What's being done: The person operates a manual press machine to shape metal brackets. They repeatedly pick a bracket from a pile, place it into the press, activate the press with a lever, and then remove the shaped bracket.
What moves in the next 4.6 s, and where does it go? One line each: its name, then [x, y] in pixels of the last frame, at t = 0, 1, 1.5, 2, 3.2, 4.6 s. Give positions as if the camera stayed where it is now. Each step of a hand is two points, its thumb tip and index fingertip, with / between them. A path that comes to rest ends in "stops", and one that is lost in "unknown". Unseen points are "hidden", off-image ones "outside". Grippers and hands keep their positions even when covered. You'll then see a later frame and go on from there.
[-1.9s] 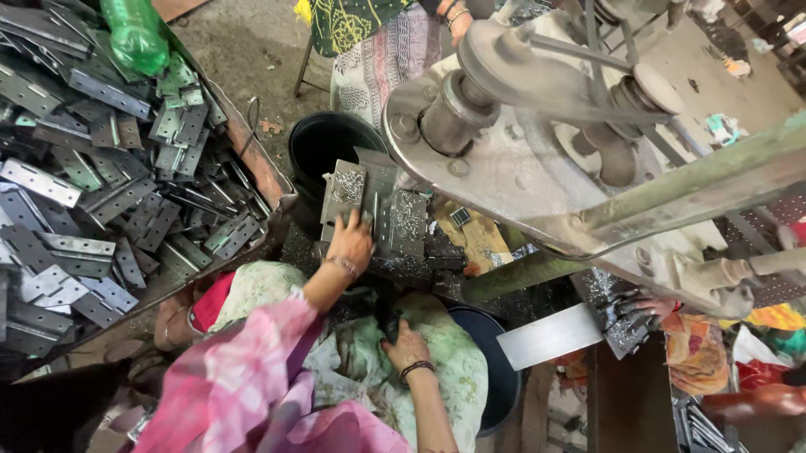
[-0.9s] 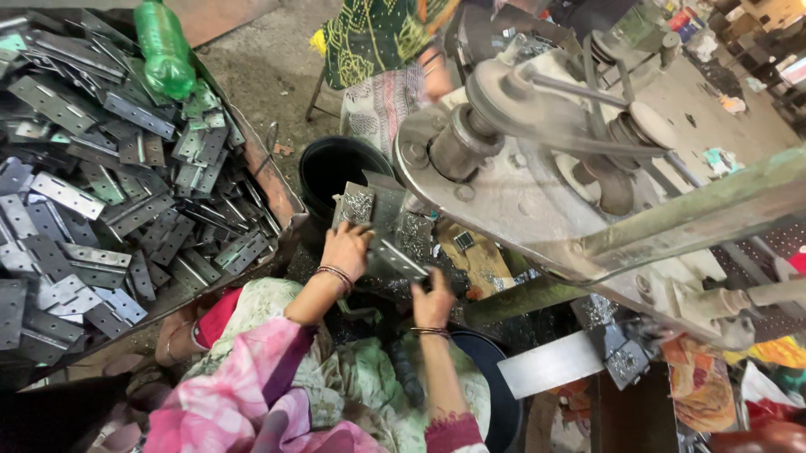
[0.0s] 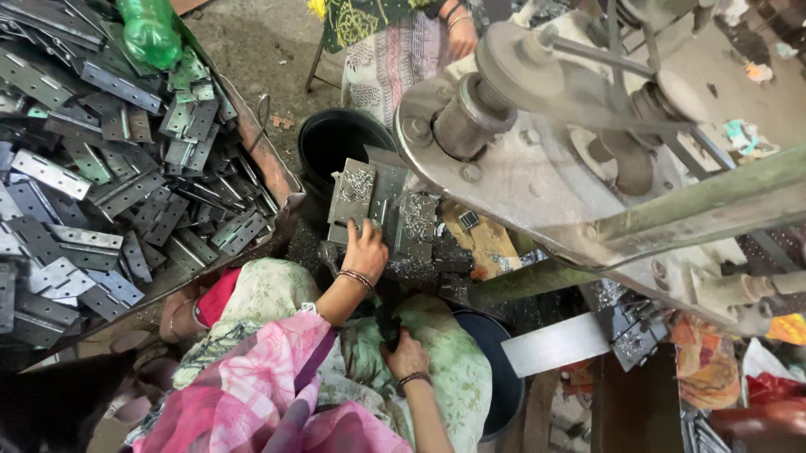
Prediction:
steel hinge bracket: [383, 219] [383, 211] [380, 203] [379, 205] [381, 204] [387, 191]
left hand: [382, 252]/[376, 245] [375, 250]/[372, 244] [371, 235]/[367, 231] [366, 234]/[362, 231] [370, 234]/[366, 230] [374, 226]/[373, 220]
right hand: [380, 347]/[399, 330] [380, 344]/[397, 328] [377, 341]/[390, 318] [381, 334]/[393, 313] [380, 349]/[393, 335] [373, 348]/[392, 332]

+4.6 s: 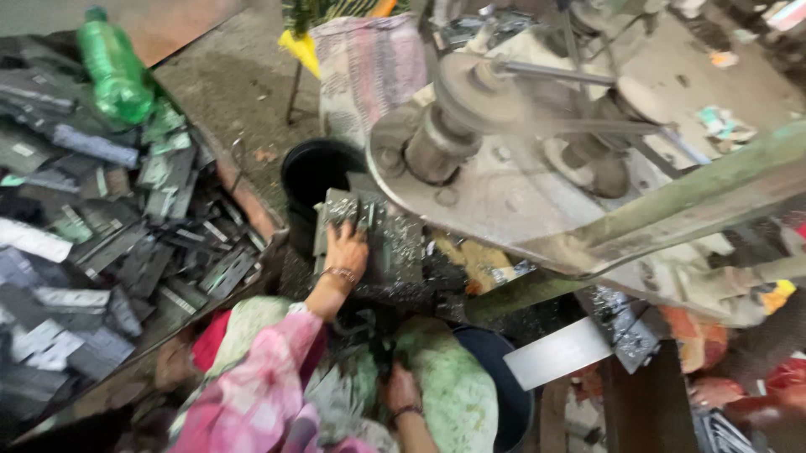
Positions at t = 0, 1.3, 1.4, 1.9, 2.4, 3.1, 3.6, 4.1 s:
press lever with dark grip: [383, 359] [404, 351] [401, 339] [407, 345] [403, 343] [402, 345] [397, 349] [392, 350]
steel hinge bracket: [227, 273] [227, 273] [227, 273] [227, 273] [218, 270] [200, 292] [356, 256] [367, 256]
left hand: [361, 252]/[360, 245] [342, 278]/[343, 256] [307, 284]/[305, 259] [229, 272]/[217, 256] [224, 271]/[209, 254] [213, 294]/[193, 280] [356, 287]/[359, 266] [366, 295]/[372, 273]
right hand: [372, 378]/[390, 358] [397, 367]/[412, 339] [401, 362]/[415, 340] [403, 363]/[417, 340] [401, 365]/[413, 342] [399, 367]/[412, 348] [391, 365]/[408, 345] [385, 366]/[402, 347]

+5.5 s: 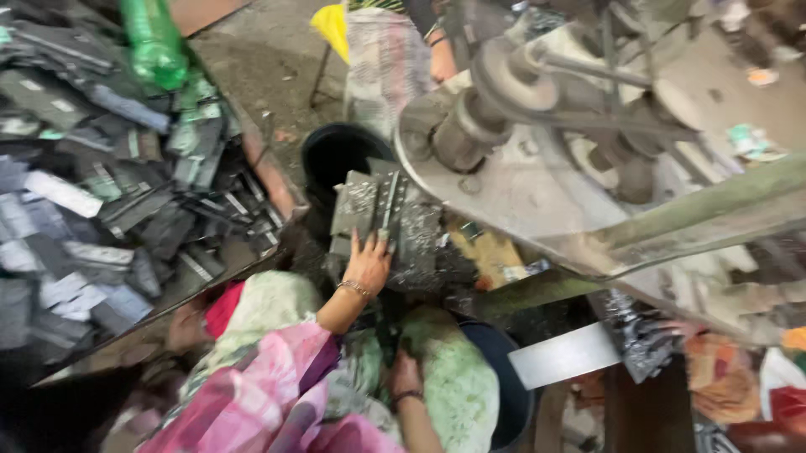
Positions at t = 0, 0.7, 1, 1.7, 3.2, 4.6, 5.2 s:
press lever with dark grip: [388, 349] [389, 346] [389, 344] [387, 342] [398, 334] [397, 323] [393, 344]
steel hinge bracket: [384, 229] [386, 219] [386, 217] [390, 208] [380, 258] [383, 235] [385, 228]
left hand: [389, 260]/[387, 247] [376, 249]/[379, 232] [378, 248]/[378, 234] [379, 232]/[379, 223] [363, 291]/[364, 281] [380, 269]/[374, 258] [377, 259]/[374, 250]
right hand: [379, 364]/[393, 349] [383, 366]/[402, 342] [384, 363]/[400, 345] [379, 360]/[399, 339] [392, 352]/[410, 336] [393, 342]/[409, 310] [389, 364]/[408, 330]

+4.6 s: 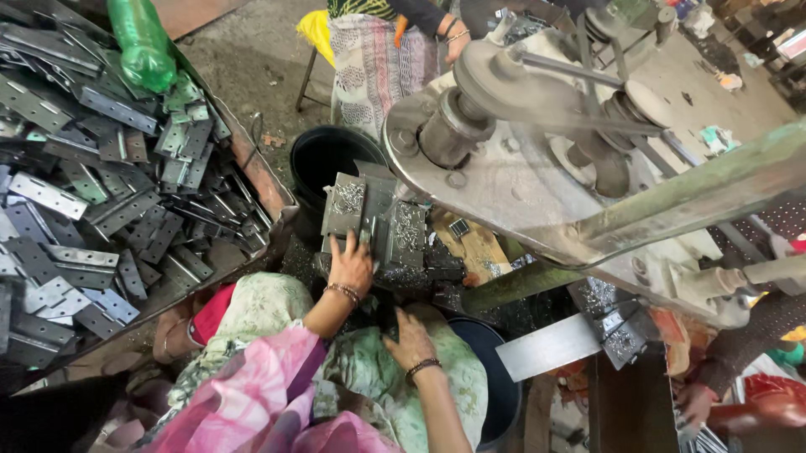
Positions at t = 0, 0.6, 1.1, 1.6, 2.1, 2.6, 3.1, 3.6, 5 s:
press lever with dark grip: [388, 321] [384, 343] [377, 345] [381, 344] [385, 341] [378, 343] [397, 322] [401, 326] [389, 336]
steel hinge bracket: [373, 234] [374, 227] [375, 220] [377, 208] [377, 208] [379, 199] [376, 192] stops
steel hinge bracket: hidden hidden hidden hidden hidden hidden hidden [123, 247] [372, 244]
left hand: [370, 268]/[364, 257] [367, 258]/[364, 249] [366, 247]/[365, 238] [366, 234]/[364, 225] [363, 244]/[364, 232] [371, 232]/[369, 221] [289, 260]/[285, 232] [139, 261]/[142, 245] [370, 277]/[378, 255]
right hand: [385, 340]/[399, 308] [381, 362]/[399, 329] [372, 366]/[390, 333] [380, 362]/[397, 329] [382, 361]/[398, 327] [374, 361]/[389, 329] [399, 348]/[411, 311] [401, 348]/[413, 312] [383, 354]/[398, 320]

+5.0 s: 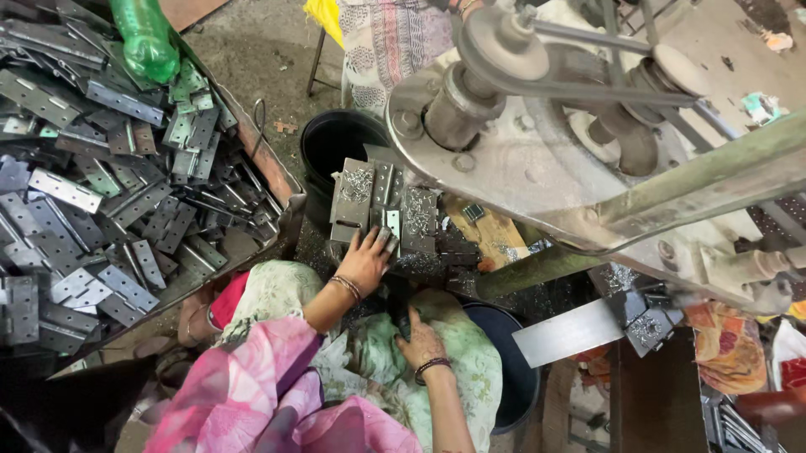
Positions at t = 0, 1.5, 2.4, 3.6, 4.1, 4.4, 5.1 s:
steel hinge bracket: [384, 229] [388, 204] [389, 204] [391, 188] [392, 184] [392, 181] [388, 223]
left hand: [383, 262]/[391, 241] [380, 233]/[380, 219] [386, 236]/[381, 228] [383, 221]/[381, 213] [389, 207]/[387, 203] [388, 206]/[386, 202] [376, 256]/[375, 246]

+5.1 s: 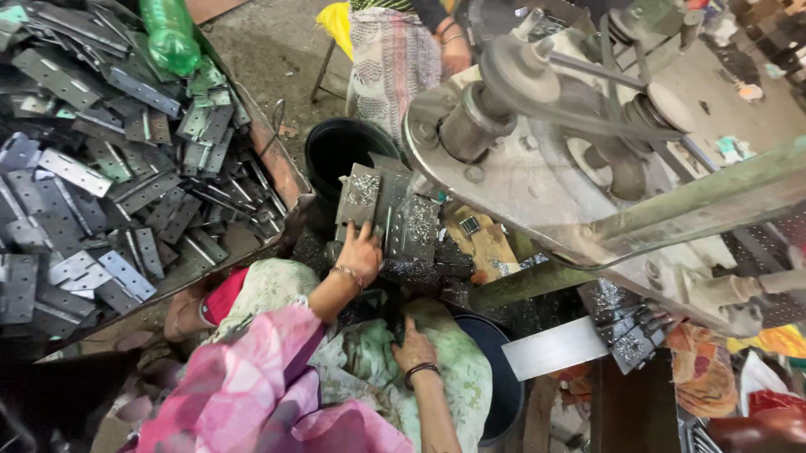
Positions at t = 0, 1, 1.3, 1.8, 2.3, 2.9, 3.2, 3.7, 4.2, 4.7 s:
press lever with dark grip: [397, 327] [407, 348] [407, 348] [399, 321] [390, 330] [383, 331] [392, 331] [386, 333] [386, 335] [400, 328]
steel hinge bracket: [388, 230] [421, 241] [384, 237] [389, 222] [387, 220] [385, 223] [386, 223] [388, 211] [390, 202] [392, 198]
left hand: [374, 262]/[373, 252] [391, 237]/[397, 227] [371, 246]/[371, 229] [388, 250]/[384, 236] [384, 249]/[379, 247] [379, 257]/[373, 252] [376, 252]/[372, 248] [378, 241]/[376, 236] [380, 229]/[378, 224] [379, 236]/[379, 228]
right hand: [392, 346]/[409, 314] [430, 261]/[441, 255] [394, 274]/[392, 252] [394, 337]/[411, 305] [384, 354]/[404, 322] [375, 355]/[397, 328] [387, 352]/[405, 328] [377, 354]/[394, 334] [382, 352]/[399, 334] [391, 349]/[410, 326]

